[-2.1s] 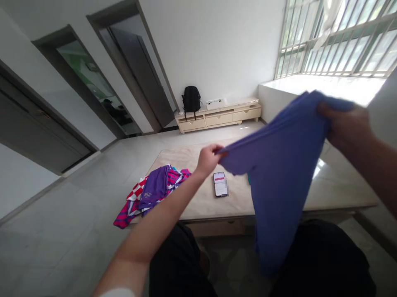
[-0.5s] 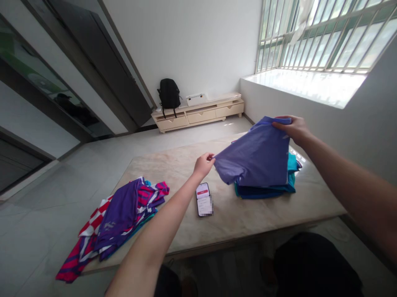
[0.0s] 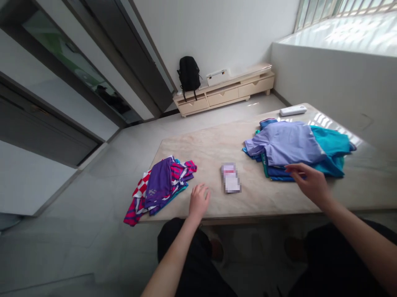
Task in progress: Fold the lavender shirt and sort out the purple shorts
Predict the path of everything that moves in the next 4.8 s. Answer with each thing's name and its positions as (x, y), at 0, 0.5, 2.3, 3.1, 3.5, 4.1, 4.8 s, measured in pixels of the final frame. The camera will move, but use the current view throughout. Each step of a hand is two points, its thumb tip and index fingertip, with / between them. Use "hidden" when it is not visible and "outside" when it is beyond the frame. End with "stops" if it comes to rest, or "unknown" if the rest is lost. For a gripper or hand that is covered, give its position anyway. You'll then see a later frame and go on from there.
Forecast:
purple shorts with pink pattern: (161, 180) (161, 180) (186, 230) (239, 244) (236, 232) (246, 244) (245, 232)
left hand: (207, 193)/(209, 190) (185, 190)/(179, 186) (161, 221)/(178, 218) (219, 215)/(220, 199) (218, 211)/(218, 196) (237, 228)/(239, 227) (238, 223)/(238, 207)
right hand: (290, 173)/(285, 170) (250, 219)/(244, 218) (240, 216)/(229, 223) (246, 249)/(240, 244) unknown

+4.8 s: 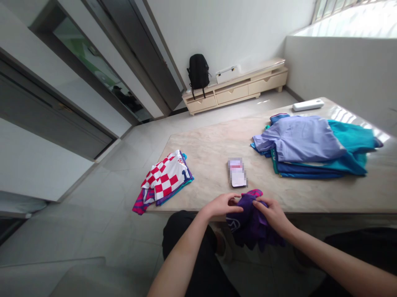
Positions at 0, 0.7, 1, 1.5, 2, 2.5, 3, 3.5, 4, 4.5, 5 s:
purple shorts with pink pattern: (251, 221) (254, 215) (256, 217) (258, 213) (257, 220) (262, 211) (260, 222) (256, 219) (273, 209) (269, 216) (254, 228)
left hand: (244, 216)/(245, 200) (245, 212)/(250, 213) (248, 215)/(251, 207) (246, 209)/(248, 212) (245, 210)/(248, 211) (248, 207)/(249, 210) (248, 209)/(250, 213) (248, 216)/(249, 222) (249, 222)/(249, 224) (243, 206)/(252, 205) (252, 210)/(257, 209)
right hand: (252, 202)/(252, 209) (248, 213)/(246, 197) (252, 206)/(251, 203) (259, 199)/(258, 197) (252, 207)/(249, 200) (266, 189)/(264, 185) (260, 206)/(257, 205) (272, 197)/(266, 193) (294, 179)/(289, 176) (282, 181)/(273, 183) (254, 218)/(250, 213)

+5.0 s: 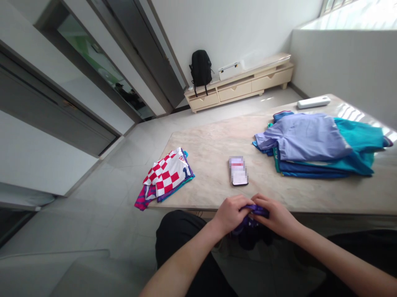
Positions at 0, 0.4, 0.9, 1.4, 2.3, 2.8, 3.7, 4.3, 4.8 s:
purple shorts with pink pattern: (253, 226) (263, 219) (259, 226) (283, 207) (279, 250) (266, 267) (273, 269) outside outside
left hand: (251, 208)/(257, 207) (258, 214)/(257, 211) (255, 210)/(256, 215) (253, 229)/(254, 226) (222, 238)/(227, 239) (216, 242)/(219, 235) (216, 236)/(222, 222) (196, 258)/(203, 257) (262, 295)/(256, 276)
right hand: (253, 216)/(249, 211) (265, 199)/(262, 200) (255, 212)/(256, 210) (293, 178)/(290, 178) (320, 235)/(318, 221) (325, 254)/(327, 237) (330, 249)/(329, 234) outside/(337, 285) outside

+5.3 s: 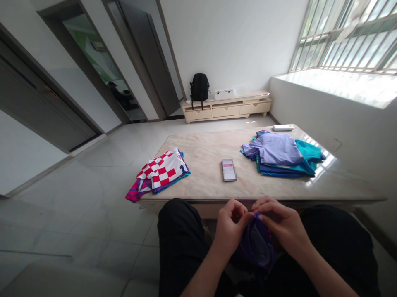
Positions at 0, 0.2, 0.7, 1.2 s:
purple shorts with pink pattern: (257, 243) (260, 233) (258, 224) (260, 228)
left hand: (254, 213)/(246, 215) (250, 244)/(243, 203) (267, 240)/(252, 210) (256, 228)/(251, 213)
right hand: (257, 216)/(255, 215) (265, 210)/(264, 210) (267, 206)/(263, 206) (273, 202)/(271, 203)

